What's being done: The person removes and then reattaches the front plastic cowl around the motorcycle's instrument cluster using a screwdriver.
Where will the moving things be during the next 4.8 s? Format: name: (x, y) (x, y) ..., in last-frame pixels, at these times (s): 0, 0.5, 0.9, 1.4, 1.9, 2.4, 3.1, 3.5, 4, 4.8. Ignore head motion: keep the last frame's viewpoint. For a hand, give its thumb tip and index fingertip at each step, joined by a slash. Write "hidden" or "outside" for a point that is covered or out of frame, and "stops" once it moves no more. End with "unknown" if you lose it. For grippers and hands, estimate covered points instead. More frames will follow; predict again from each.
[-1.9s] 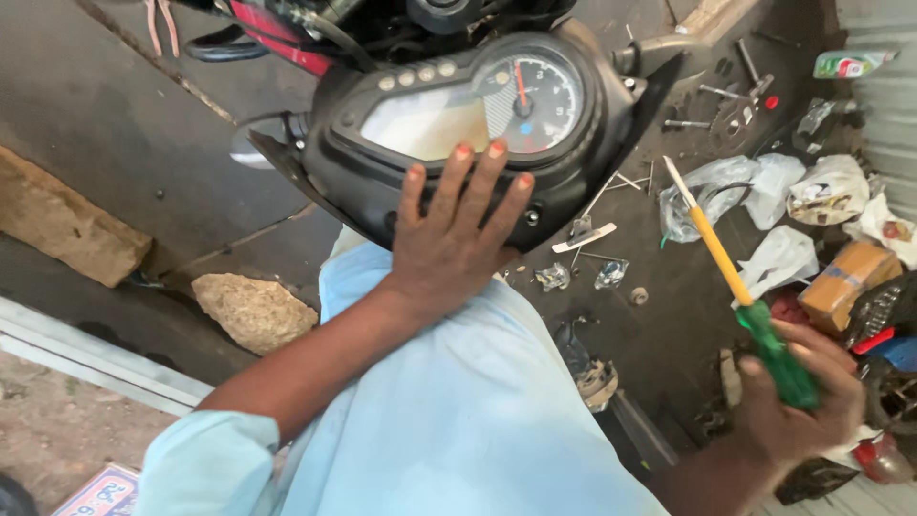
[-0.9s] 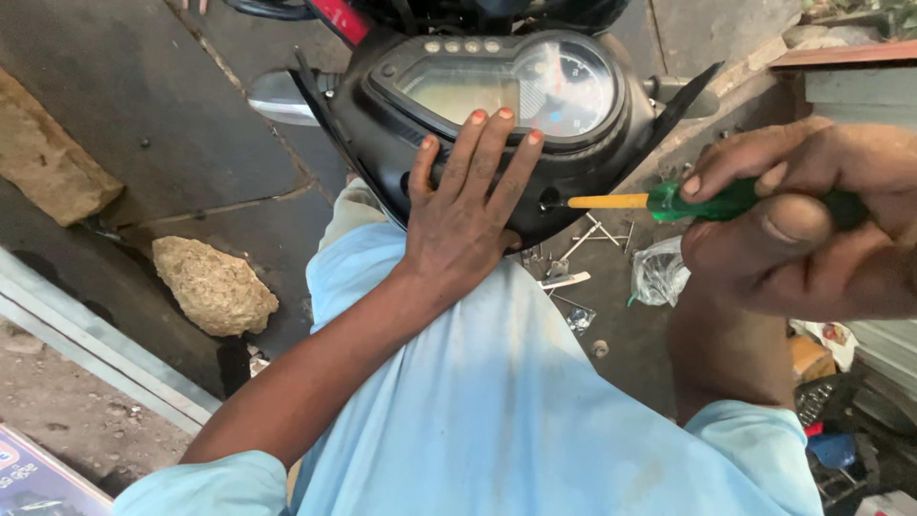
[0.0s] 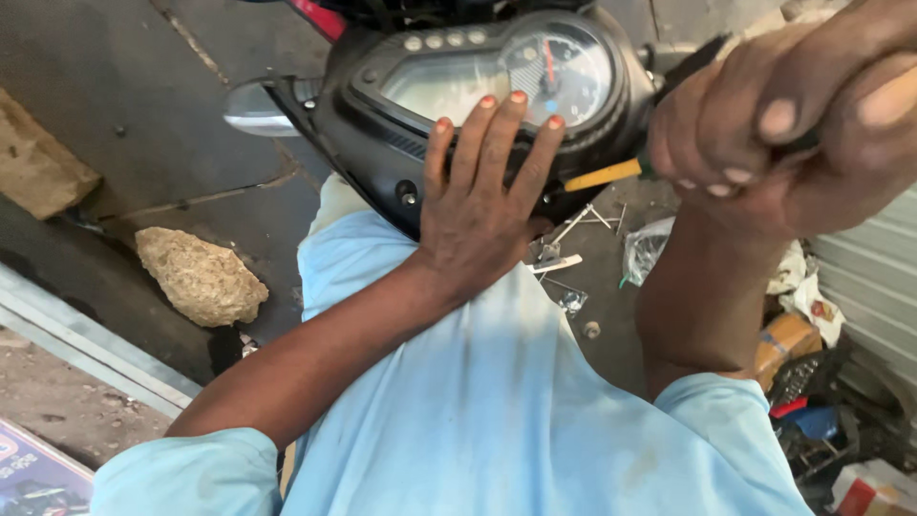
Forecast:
green-handled screwdriver with yellow shaft: (645, 168) (654, 160) (607, 162) (643, 131) (613, 135) (625, 150) (576, 160) (602, 135) (578, 143) (643, 122)
left hand: (552, 214)/(557, 125) (544, 225)/(552, 120) (547, 220)/(549, 120) (549, 214)/(551, 171) (550, 216)/(543, 164) (574, 205)/(565, 180) (565, 207)/(562, 176) (570, 194)/(566, 172) (572, 210)/(560, 180) (576, 192)/(563, 168)
right hand: (903, 85)/(780, 113) (915, 63)/(797, 90) (839, 37)/(714, 101) (792, 75)/(792, 26) (749, 63)/(725, 79) (750, 100)/(764, 39) (687, 16)/(637, 20) outside (725, 8)/(661, 16) (662, 128)/(696, 94)

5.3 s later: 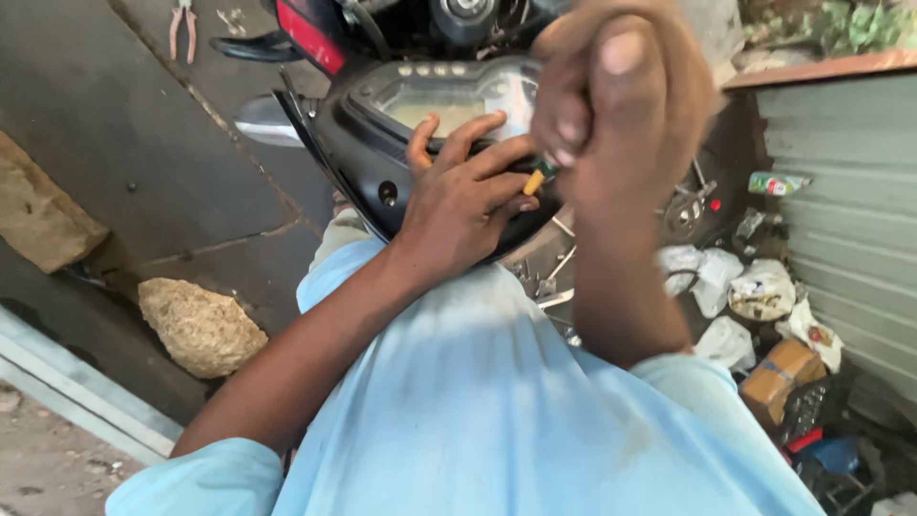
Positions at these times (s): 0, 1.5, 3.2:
green-handled screwdriver with yellow shaft: (546, 169) (595, 128) (563, 105)
left hand: (529, 208)/(530, 192) (535, 204)/(531, 168) (556, 173)/(551, 131)
right hand: (624, 44)/(558, 85) (556, 75)/(647, 25) unknown

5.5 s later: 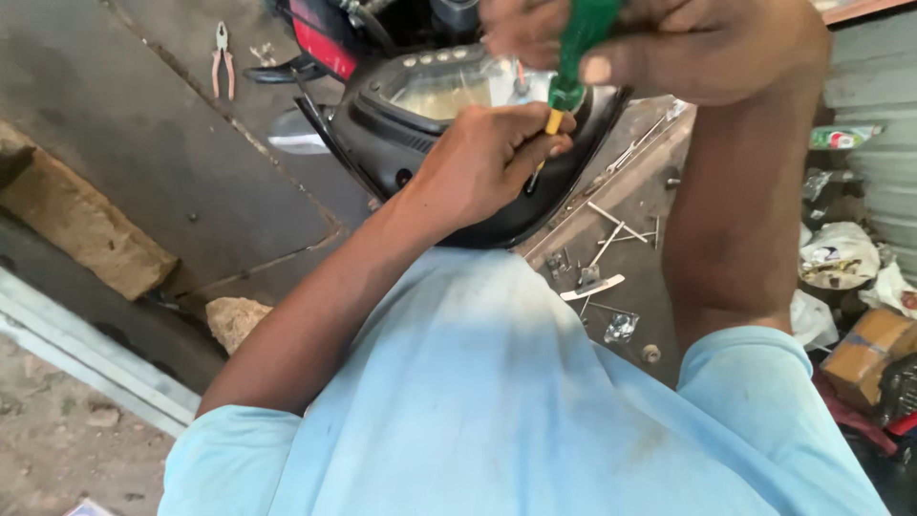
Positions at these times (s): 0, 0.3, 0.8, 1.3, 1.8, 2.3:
green-handled screwdriver with yellow shaft: (565, 93) (570, 125) (573, 89) (584, 95) (561, 94) (591, 33)
left hand: (554, 147)/(559, 128) (560, 155)/(559, 122) (565, 136)/(557, 125) (582, 154)/(571, 106) (566, 144)/(573, 125) (545, 164)/(552, 143)
right hand: (561, 71)/(529, 29) (576, 3)/outside (596, 56)/(590, 35) (607, 11)/(628, 25) (555, 23)/(553, 48) (579, 6)/(613, 1)

